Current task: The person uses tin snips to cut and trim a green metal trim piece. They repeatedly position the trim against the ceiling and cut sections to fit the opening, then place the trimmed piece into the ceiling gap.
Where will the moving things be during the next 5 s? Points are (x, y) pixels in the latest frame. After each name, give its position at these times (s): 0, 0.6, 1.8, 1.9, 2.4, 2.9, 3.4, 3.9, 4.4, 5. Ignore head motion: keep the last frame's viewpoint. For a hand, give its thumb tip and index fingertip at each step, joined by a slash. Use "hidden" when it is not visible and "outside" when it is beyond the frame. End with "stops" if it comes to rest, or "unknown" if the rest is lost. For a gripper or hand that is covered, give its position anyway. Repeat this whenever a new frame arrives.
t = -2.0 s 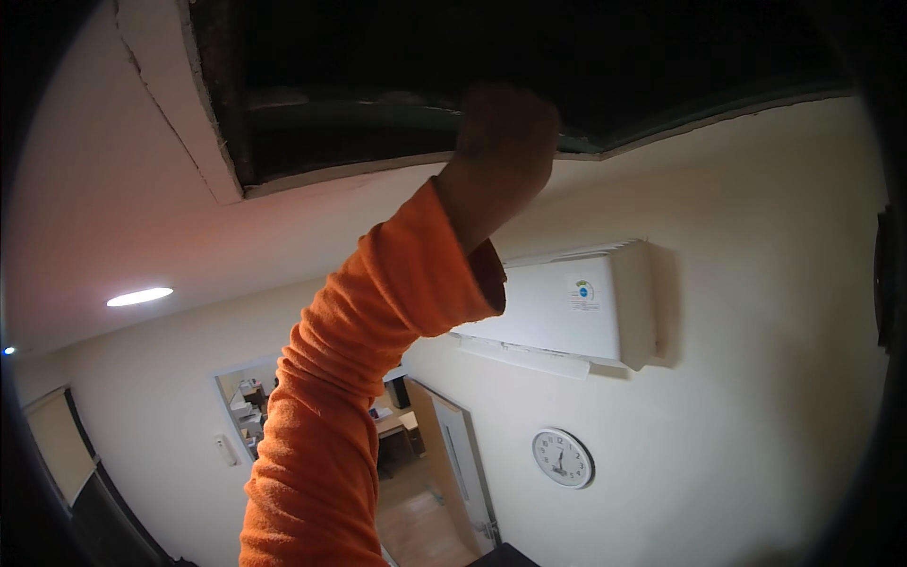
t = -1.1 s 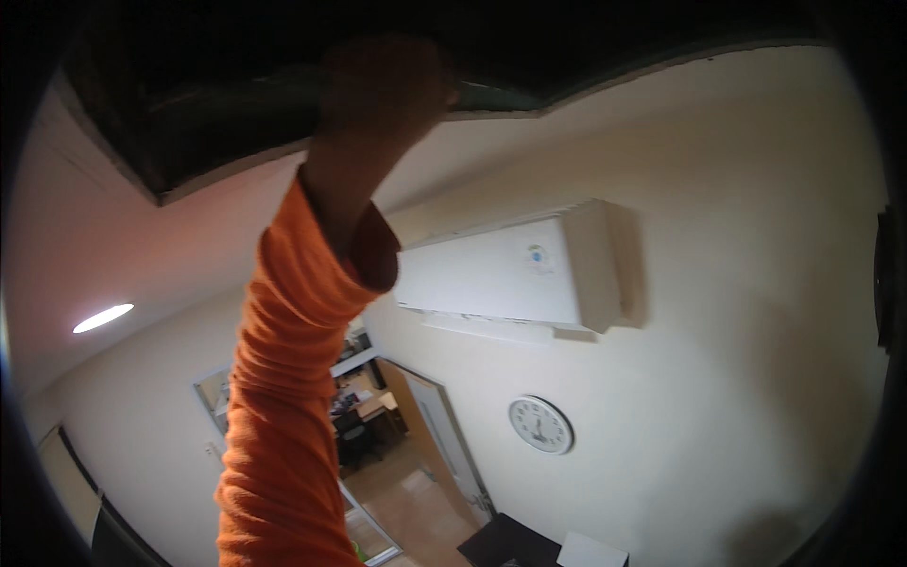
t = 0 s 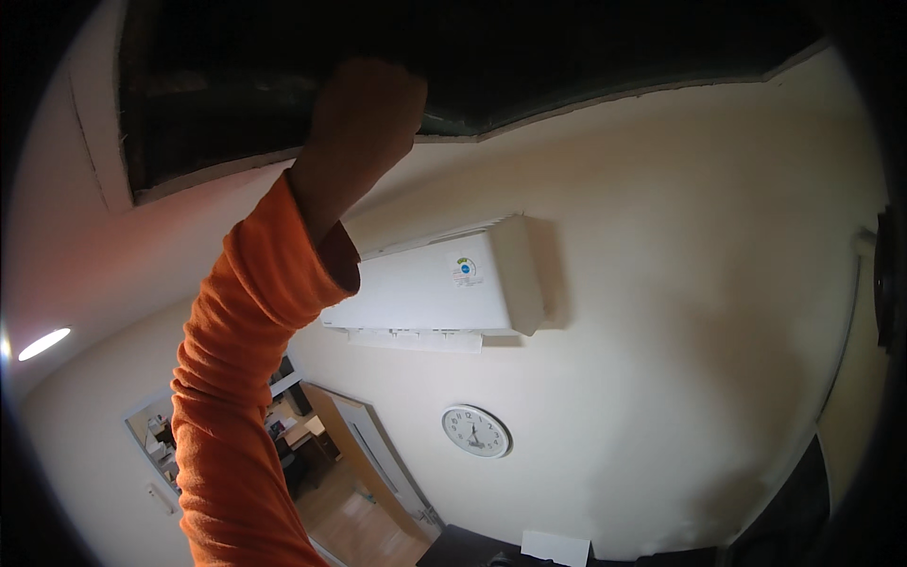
green metal trim piece: (305, 99) (318, 104) (590, 394) (594, 398) (583, 378) (575, 401) (567, 410) (578, 406) (622, 436) (636, 481)
red-handled tin snips: hidden hidden (765, 509) hidden (702, 486) (702, 486) (726, 490) (716, 536) (707, 502) (657, 463)
left hand: (410, 117)/(389, 107) (393, 122)/(394, 123) (609, 410)/(633, 402) (608, 411)/(634, 403) (597, 390)/(627, 388) (572, 403)/(608, 399) (569, 418)/(604, 412) (599, 417)/(617, 408) (636, 466)/(640, 461) (620, 548)/(633, 545)
right hand: outside outside (765, 501)/(777, 492) (779, 485)/(791, 472) (717, 498)/(729, 481) (717, 487)/(720, 475) (720, 499)/(729, 480) (686, 538)/(697, 526) (684, 507)/(708, 482) (622, 481)/(650, 458)

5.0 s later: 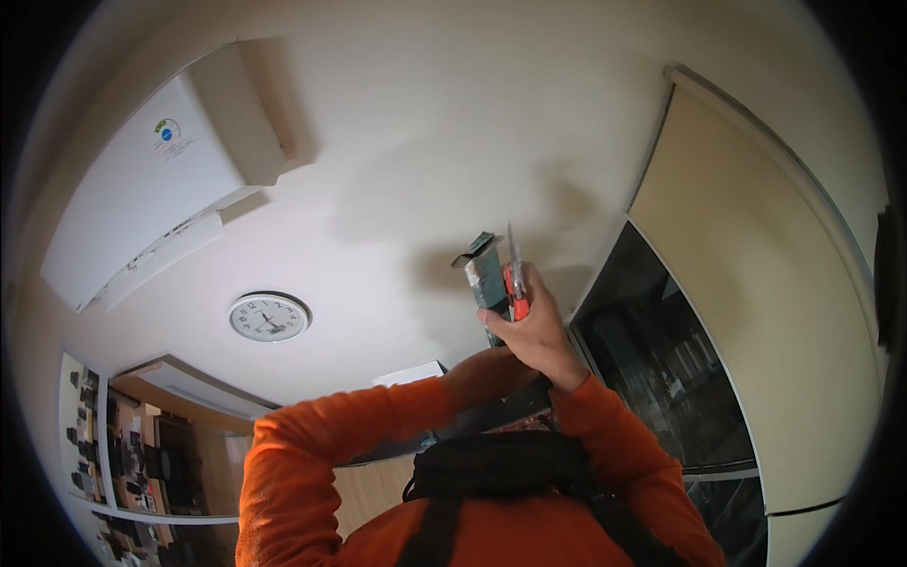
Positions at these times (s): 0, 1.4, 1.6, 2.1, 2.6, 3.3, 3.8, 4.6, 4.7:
green metal trim piece: (493, 305) (417, 351) (398, 353) (409, 357) (411, 360) (454, 357) (442, 363) (430, 384) (430, 385)
red-handled tin snips: (516, 281) (555, 332) (542, 353) (548, 340) (544, 359) (556, 344) (552, 349) (546, 365) (546, 365)
left hand: (512, 375)/(524, 366) (443, 344)/(431, 343) (430, 353)/(417, 349) (448, 361)/(433, 346) (446, 362)/(433, 354) (485, 361)/(475, 351) (473, 373)/(462, 357) (463, 392)/(451, 377) (460, 390)/(451, 374)
right hand: (485, 313)/(504, 277) (574, 339)/(567, 306) (562, 365)/(558, 343) (548, 364)/(545, 331) (557, 378)/(551, 362) (562, 361)/(563, 327) (563, 371)/(553, 324) (559, 367)/(554, 340) (558, 371)/(552, 342)

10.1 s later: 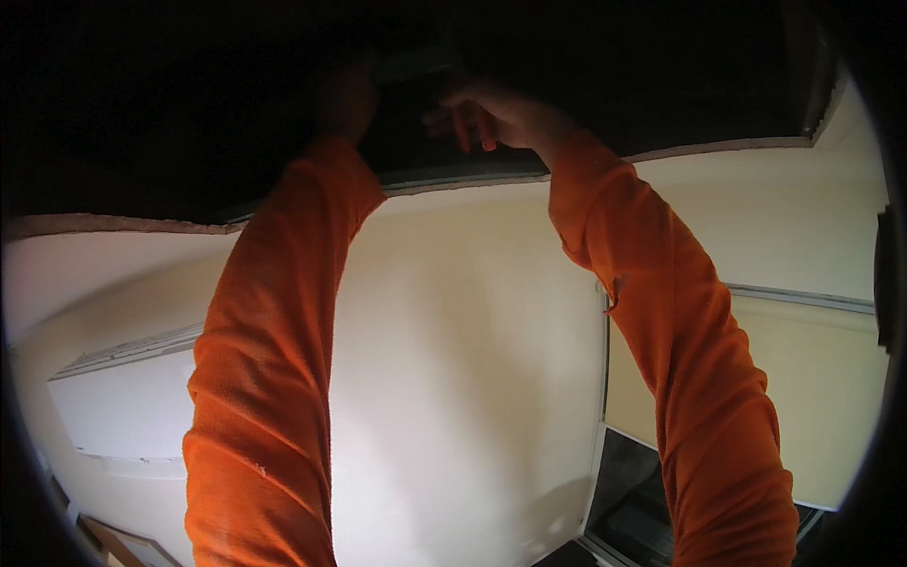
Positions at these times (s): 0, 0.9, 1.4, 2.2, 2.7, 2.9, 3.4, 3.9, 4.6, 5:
green metal trim piece: (373, 71) (386, 84) (387, 69) (404, 87) (387, 67) (387, 62) (386, 69) (379, 71) (376, 65) (379, 78)
red-handled tin snips: (462, 96) (492, 102) (433, 62) (458, 73) (455, 72) (453, 90) (472, 104) (457, 98) (446, 91) (452, 84)
left hand: (362, 79)/(367, 63) (385, 91)/(387, 68) (410, 81)/(400, 68) (415, 109)/(428, 102) (394, 73)/(397, 57) (384, 69)/(389, 44) (385, 62)/(384, 43) (385, 68)/(378, 50) (375, 76)/(381, 55) (377, 92)/(385, 63)
right hand: (446, 99)/(448, 112) (470, 100)/(473, 110) (436, 78)/(440, 72) (448, 93)/(448, 99) (460, 112)/(459, 110) (447, 130)/(437, 115) (468, 145)/(471, 128) (443, 130)/(451, 131) (437, 120)/(428, 111) (436, 104)/(437, 119)

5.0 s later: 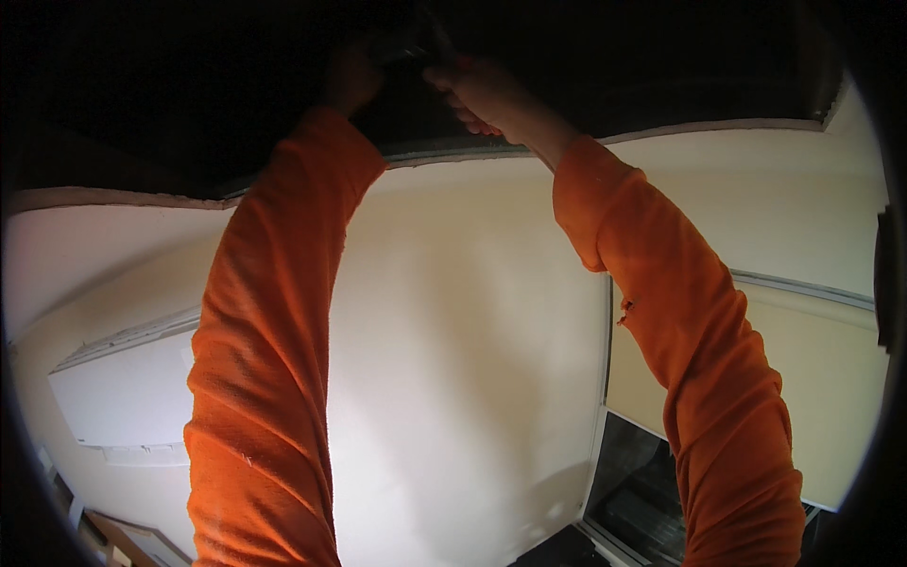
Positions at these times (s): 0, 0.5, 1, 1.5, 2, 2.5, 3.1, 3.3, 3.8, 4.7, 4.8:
green metal trim piece: (376, 52) (376, 65) (411, 55) (513, 67) (477, 41) (475, 45) (322, 79) (314, 62) (311, 76) (447, 402) (452, 446)
red-handled tin snips: (452, 57) (551, 108) (492, 69) (553, 78) (541, 62) (555, 69) (573, 498) hidden hidden (580, 550) (598, 534)
left hand: (374, 67)/(383, 37) (376, 75)/(391, 52) (435, 63)/(428, 60) (546, 81)/(525, 79) (485, 56)/(485, 45) (499, 48)/(483, 43) (339, 27)/(329, 25) (306, 36)/(303, 36) (277, 29)/(297, 26) (469, 405)/(480, 376) (472, 448)/(480, 431)
right hand: (435, 76)/(436, 92) (513, 63)/(508, 84) (487, 32)/(478, 45) (555, 42)/(542, 49) (527, 48)/(521, 49) (553, 53)/(548, 44) (583, 442)/(571, 404) (562, 494)/(558, 471) (555, 523)/(556, 511) (576, 563)/(578, 555) (587, 546)/(591, 536)

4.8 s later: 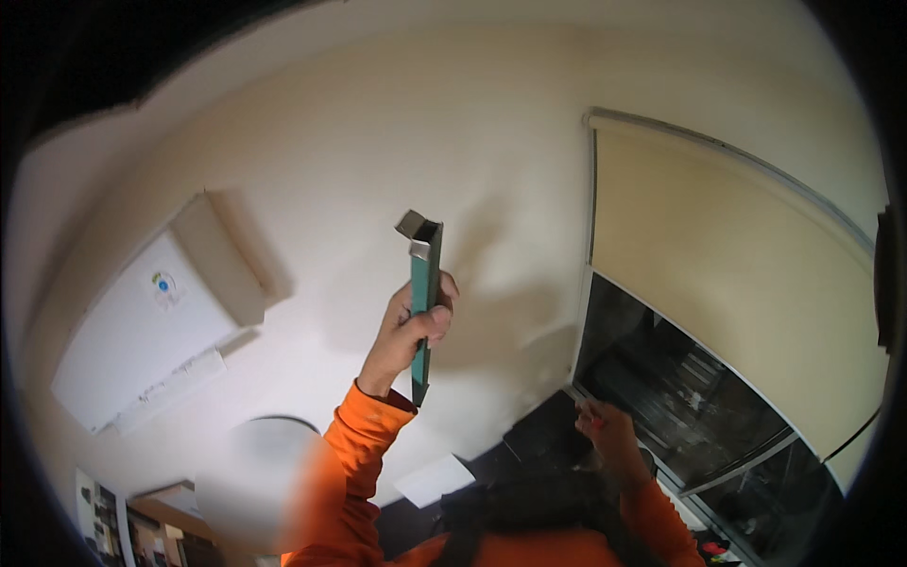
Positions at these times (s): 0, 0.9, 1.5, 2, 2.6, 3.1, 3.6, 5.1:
green metal trim piece: (424, 312) (402, 392) (418, 398) (382, 395) (332, 339) (338, 389) (355, 409) (389, 390)
red-handled tin snips: (590, 410) (521, 365) (492, 356) (488, 326) (502, 375) (518, 314) (492, 328) (499, 286)
left hand: (445, 313)/(453, 291) (409, 391)/(405, 382) (429, 402)/(412, 375) (389, 339)/(363, 325) (350, 279)/(329, 260) (377, 355)/(367, 331) (392, 365)/(387, 336) (437, 348)/(425, 325)
right hand: (579, 422)/(583, 411) (535, 372)/(530, 342) (492, 372)/(497, 348) (474, 349)/(479, 332) (489, 385)/(489, 366) (537, 336)/(528, 293) (498, 344)/(502, 316) (496, 306)/(502, 284)

